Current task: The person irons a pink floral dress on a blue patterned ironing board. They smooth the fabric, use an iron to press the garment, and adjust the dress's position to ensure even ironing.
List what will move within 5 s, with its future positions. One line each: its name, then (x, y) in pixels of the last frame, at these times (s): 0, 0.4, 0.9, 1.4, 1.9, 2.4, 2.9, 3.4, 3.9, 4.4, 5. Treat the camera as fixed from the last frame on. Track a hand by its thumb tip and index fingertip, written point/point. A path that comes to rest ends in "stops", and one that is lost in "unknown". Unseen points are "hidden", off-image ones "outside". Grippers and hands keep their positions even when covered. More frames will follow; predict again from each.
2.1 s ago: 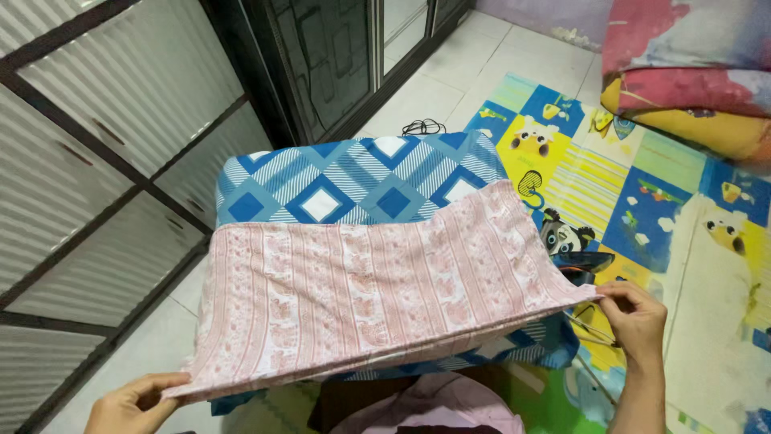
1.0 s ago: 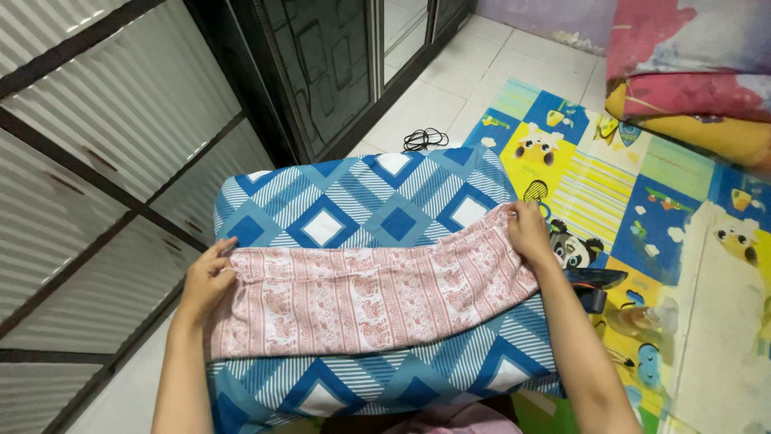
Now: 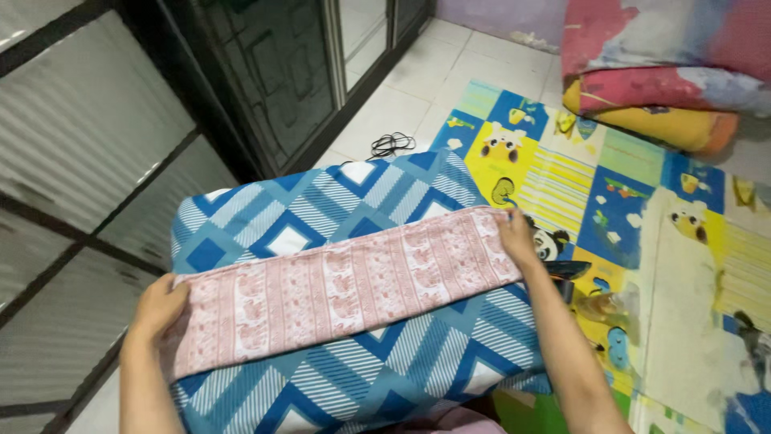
pink elephant-print pants: (343, 289) (332, 294) (341, 289) (341, 289) (341, 289) (341, 289) (341, 289) (334, 287) (329, 287) (350, 270) (317, 285)
blue plastic hanger: (502, 206) (502, 206) (488, 180) (497, 180) (560, 142) (422, 278) (408, 268) (401, 254) (262, 303) (250, 309) (325, 287)
left hand: (183, 284)/(180, 281) (330, 251)/(323, 229) (463, 263)/(455, 223) (461, 260)/(453, 222) (441, 257)/(434, 228) (397, 281)/(380, 253) (414, 285)/(414, 279) (405, 260)/(402, 244) (258, 303)/(258, 290) (260, 310)/(259, 290) (270, 293)/(271, 288)
right hand: (497, 213)/(505, 207) (518, 192)/(521, 192) (488, 208)/(492, 213) (498, 194)/(505, 195) (565, 158)/(562, 160) (435, 271)/(433, 273) (511, 241)/(525, 241) (509, 253)/(505, 251) (363, 237)/(359, 222) (264, 295)/(260, 311) (363, 282)/(358, 272)

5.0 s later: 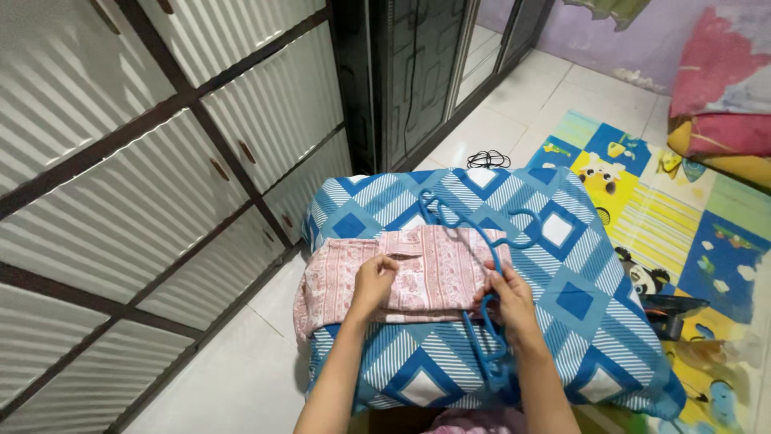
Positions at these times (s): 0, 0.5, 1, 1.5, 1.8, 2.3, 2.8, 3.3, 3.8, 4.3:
pink elephant-print pants: (422, 275) (391, 262) (309, 281) (314, 261) (293, 223) (440, 225) (431, 245) (454, 247) (433, 237) (444, 250)
blue plastic hanger: (484, 265) (514, 276) (451, 271) (421, 242) (394, 201) (616, 198) (581, 230) (577, 245) stops
left hand: (394, 270)/(395, 266) (320, 256)/(320, 216) (195, 307)/(189, 272) (218, 298)/(210, 270) (193, 293)/(180, 262) (317, 245)/(315, 213) (339, 251)/(337, 222) (362, 247)/(353, 206) (301, 298)/(297, 278) (296, 235)/(287, 236)
right hand: (493, 274)/(485, 265) (531, 280)/(522, 282) (471, 274)/(463, 278) (446, 229)/(436, 236) (424, 149)/(416, 160) (646, 198)/(635, 209) (592, 235)/(612, 230) (395, 223)/(387, 202) (526, 188)/(493, 171) (409, 222)/(406, 212)

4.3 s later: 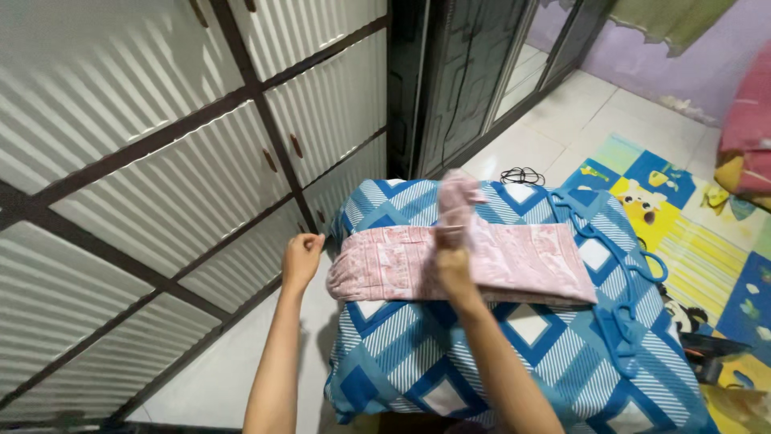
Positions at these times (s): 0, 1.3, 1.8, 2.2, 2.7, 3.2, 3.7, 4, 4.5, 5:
pink elephant-print pants: (470, 259) (422, 263) (426, 262) (436, 265) (437, 258) (467, 233) hidden hidden hidden hidden
blue plastic hanger: (614, 271) (576, 265) (587, 272) (606, 271) (614, 249) (659, 124) hidden hidden hidden hidden
left hand: (325, 233)/(316, 233) (305, 262)/(305, 259) (448, 324)/(417, 287) (453, 322)/(424, 291) (449, 314)/(422, 278) (496, 322)/(438, 301) (476, 339)/(415, 300) unknown
right hand: (442, 229)/(438, 218) (582, 283)/(578, 290) (575, 304)/(585, 289) (575, 308)/(599, 291) (570, 302)/(595, 293) (612, 247)/(638, 213) unknown

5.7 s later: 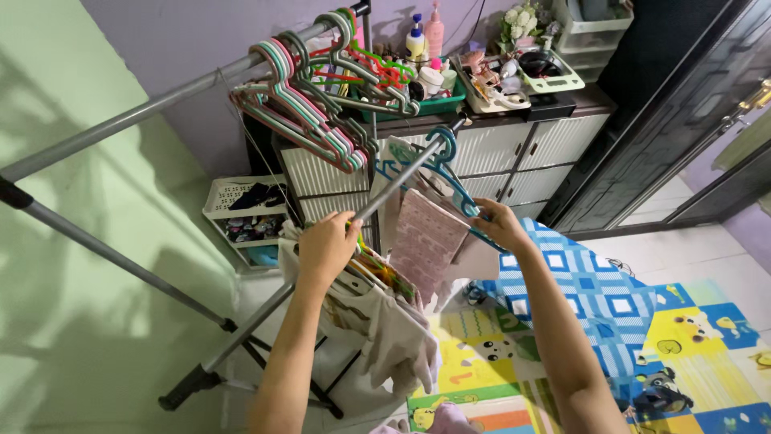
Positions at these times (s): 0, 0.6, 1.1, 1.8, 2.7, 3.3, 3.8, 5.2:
pink floral dress: (398, 275) (398, 275) (401, 276) (439, 275) (708, 312) (727, 276) (727, 284) (684, 292)
yellow plastic hanger: (365, 247) (365, 247) (361, 239) (466, 217) outside outside outside outside
left hand: (358, 223)/(349, 218) (367, 233)/(352, 217) (364, 232)/(349, 214) (362, 230)/(347, 211) (640, 225)/(639, 227) (718, 241)/(688, 214) (655, 230)/(664, 208) (652, 230)/(651, 225)
right hand: (472, 221)/(472, 202) (464, 216)/(472, 200) (379, 255)/(379, 253) (482, 239)/(482, 238) outside (735, 250)/(729, 250) (747, 250)/(740, 246) (763, 285)/(752, 284)

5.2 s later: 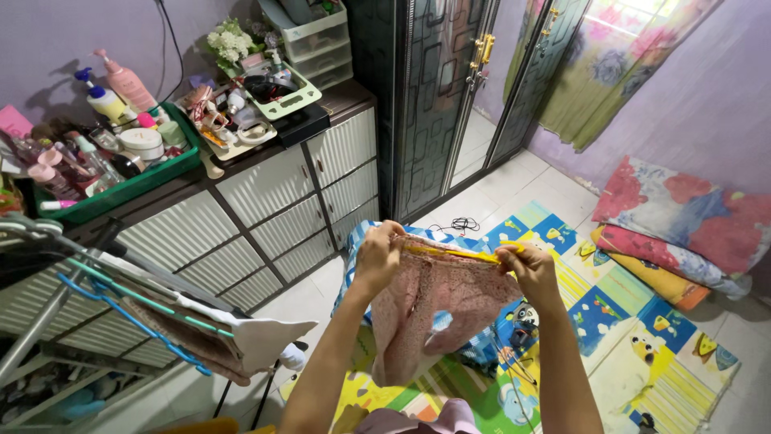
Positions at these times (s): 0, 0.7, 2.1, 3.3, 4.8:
pink floral dress: (434, 301) (435, 294) (270, 403) outside outside
yellow plastic hanger: (464, 253) (457, 250) (116, 319) outside outside
left hand: (401, 237)/(398, 233) (385, 241)/(386, 233) (152, 374)/(171, 365) outside outside
right hand: (501, 250)/(496, 251) (497, 252)/(492, 252) (186, 325)/(182, 339) outside outside

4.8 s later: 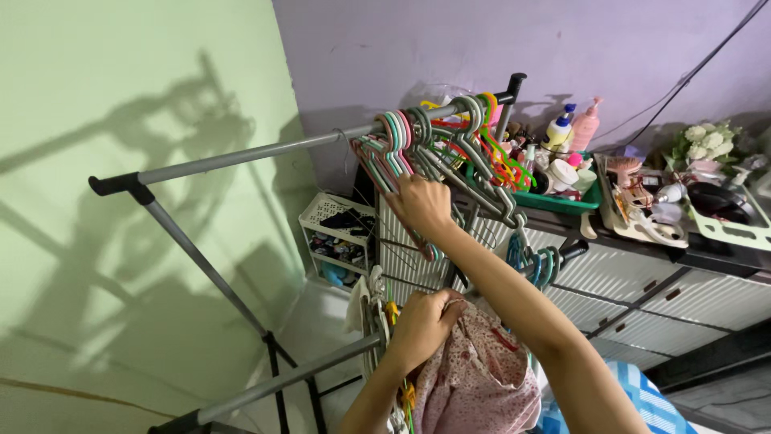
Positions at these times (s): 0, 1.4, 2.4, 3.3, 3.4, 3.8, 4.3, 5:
pink floral dress: (476, 380) outside outside outside outside outside outside outside
dusty pink plastic hanger: (395, 193) outside outside outside outside outside outside outside
left hand: (463, 306)/(460, 302) outside outside outside outside outside outside outside
right hand: (388, 195)/(407, 191) outside outside outside outside outside outside outside

